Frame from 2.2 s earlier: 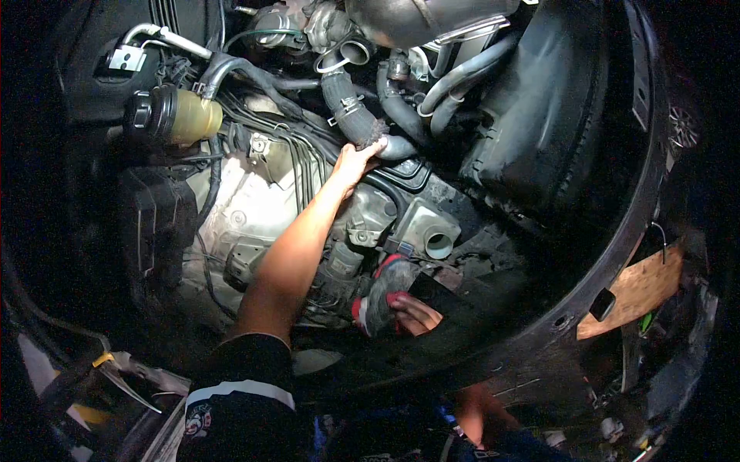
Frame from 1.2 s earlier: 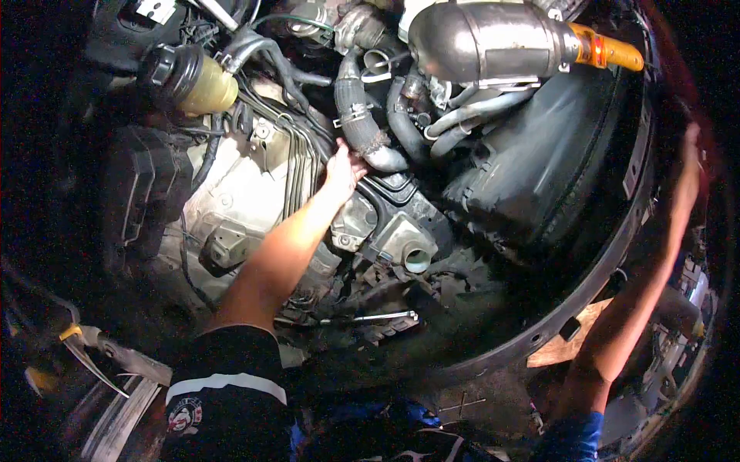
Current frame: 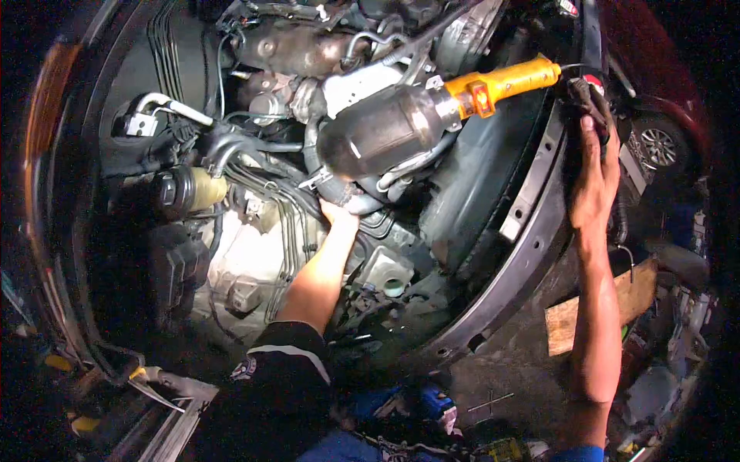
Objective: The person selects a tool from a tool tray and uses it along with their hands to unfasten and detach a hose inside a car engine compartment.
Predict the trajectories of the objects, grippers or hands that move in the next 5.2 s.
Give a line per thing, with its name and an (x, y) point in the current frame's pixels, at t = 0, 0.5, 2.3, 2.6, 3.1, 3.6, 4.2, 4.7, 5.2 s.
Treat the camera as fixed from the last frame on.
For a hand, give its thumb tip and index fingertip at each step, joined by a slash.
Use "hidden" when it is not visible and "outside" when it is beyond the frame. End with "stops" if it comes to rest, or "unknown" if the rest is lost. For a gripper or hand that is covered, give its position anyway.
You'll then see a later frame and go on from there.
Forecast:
red and dark grey rag: (589, 102) (589, 100) (388, 318) (346, 278) (356, 221) (351, 216) (357, 214) (355, 212) (328, 260)
left hand: (319, 186)/(338, 173) (315, 191)/(335, 176) (368, 308)/(358, 301) (359, 277)/(357, 270) (310, 215)/(336, 201) (322, 197)/(341, 191) (311, 199)/(329, 181) (314, 195)/(338, 178) (297, 244)/(308, 234)
right hand: (589, 125)/(594, 98) (590, 123)/(596, 97) (653, 220)/(637, 176) (645, 77)/(611, 46) (543, 166)/(522, 137) (540, 173)/(520, 137) (548, 174)/(526, 136) (552, 177)/(527, 130) (559, 154)/(531, 122)

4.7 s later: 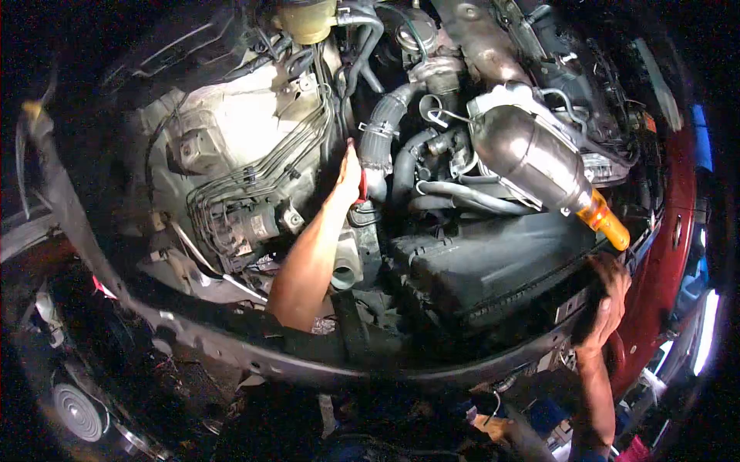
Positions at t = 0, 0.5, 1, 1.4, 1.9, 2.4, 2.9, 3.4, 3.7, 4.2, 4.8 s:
red and dark grey rag: (362, 185) (317, 199) (268, 345) (337, 326) (278, 296) (251, 281) (274, 309) (274, 344) (299, 323) (286, 230) (311, 189)
left hand: (348, 136)/(378, 146) (314, 156)/(322, 159) (228, 341)/(247, 326) (348, 327)/(345, 301) (250, 285)/(264, 281) (223, 270)/(226, 240) (228, 303)/(239, 291) (233, 342)/(261, 328) (250, 287)/(271, 267) (275, 242)/(287, 219) (318, 178)/(314, 174)
right hand: (607, 301)/(598, 261) (606, 292)/(604, 259) (617, 261)/(619, 229) (609, 279)/(615, 245) (487, 444)/(497, 425) outside outside outside/(429, 456) (490, 447)/(498, 420) (286, 219)/(295, 175) (338, 192)/(330, 172)

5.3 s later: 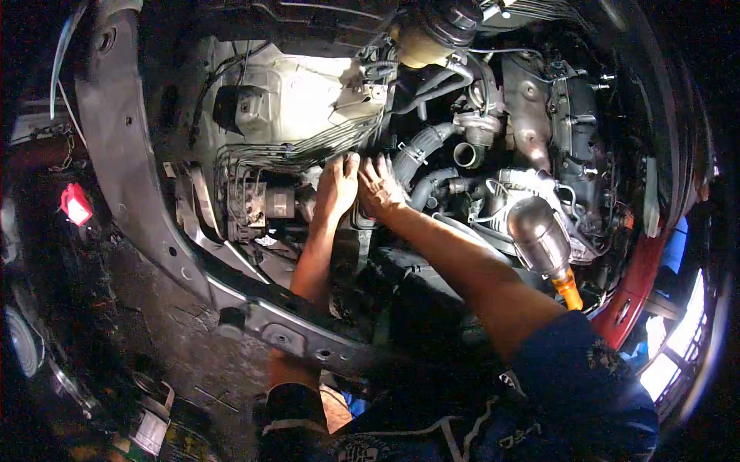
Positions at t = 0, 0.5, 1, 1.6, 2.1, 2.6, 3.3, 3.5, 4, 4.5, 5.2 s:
left hand: (357, 155)/(348, 161) (369, 160)/(355, 152) (378, 166)/(377, 159) (381, 166)/(380, 154) (388, 156)/(387, 162) (385, 155)/(385, 179) (367, 181)/(365, 175) (396, 191)/(378, 162) (399, 191)/(375, 163) (401, 193)/(378, 166) (387, 138)/(376, 143)
right hand: (359, 196)/(358, 169) (352, 193)/(350, 166) (347, 183)/(347, 156) (377, 146)/(390, 130) (378, 148)/(390, 144) (380, 174)/(371, 163) (378, 248)/(381, 247) (382, 235)/(390, 232) (382, 209)/(387, 192) (360, 211)/(368, 208) (380, 202)/(377, 195)

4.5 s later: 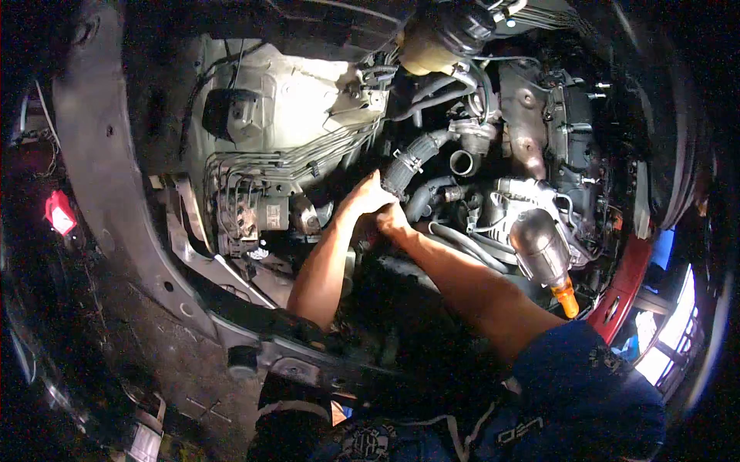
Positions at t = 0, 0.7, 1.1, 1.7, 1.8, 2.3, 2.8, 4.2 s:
red and dark grey rag: (368, 234) (378, 232) (389, 239) (390, 240) (387, 240) (387, 239) (378, 245) (532, 385)
left hand: (397, 203)/(372, 173) (385, 147)/(372, 151) (378, 144)/(366, 148) (374, 158)/(383, 179) (379, 153)/(372, 167) (376, 155)/(380, 167) (366, 166)/(374, 173) (263, 325)/(266, 320)
right hand: (355, 220)/(362, 217) (375, 211)/(372, 204) (380, 210)/(376, 201) (381, 208)/(374, 205) (382, 210)/(374, 208) (386, 218)/(385, 212) (375, 220)/(386, 204) (521, 391)/(551, 369)

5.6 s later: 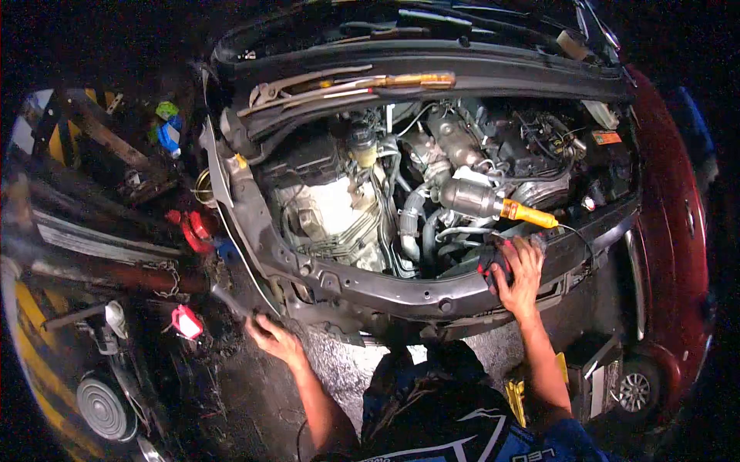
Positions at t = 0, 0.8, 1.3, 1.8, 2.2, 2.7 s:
red and dark grey rag: (498, 260) (513, 257) (512, 252) (510, 252) (504, 252) (503, 256)
long chrome ratchet wrench: (245, 312) (525, 63) hidden hidden hidden hidden
left hand: (260, 316)/(251, 313) (532, 68)/(527, 65) (535, 80)/(531, 76) (492, 192)/(493, 177) (335, 258)/(329, 260) (330, 255)/(330, 256)

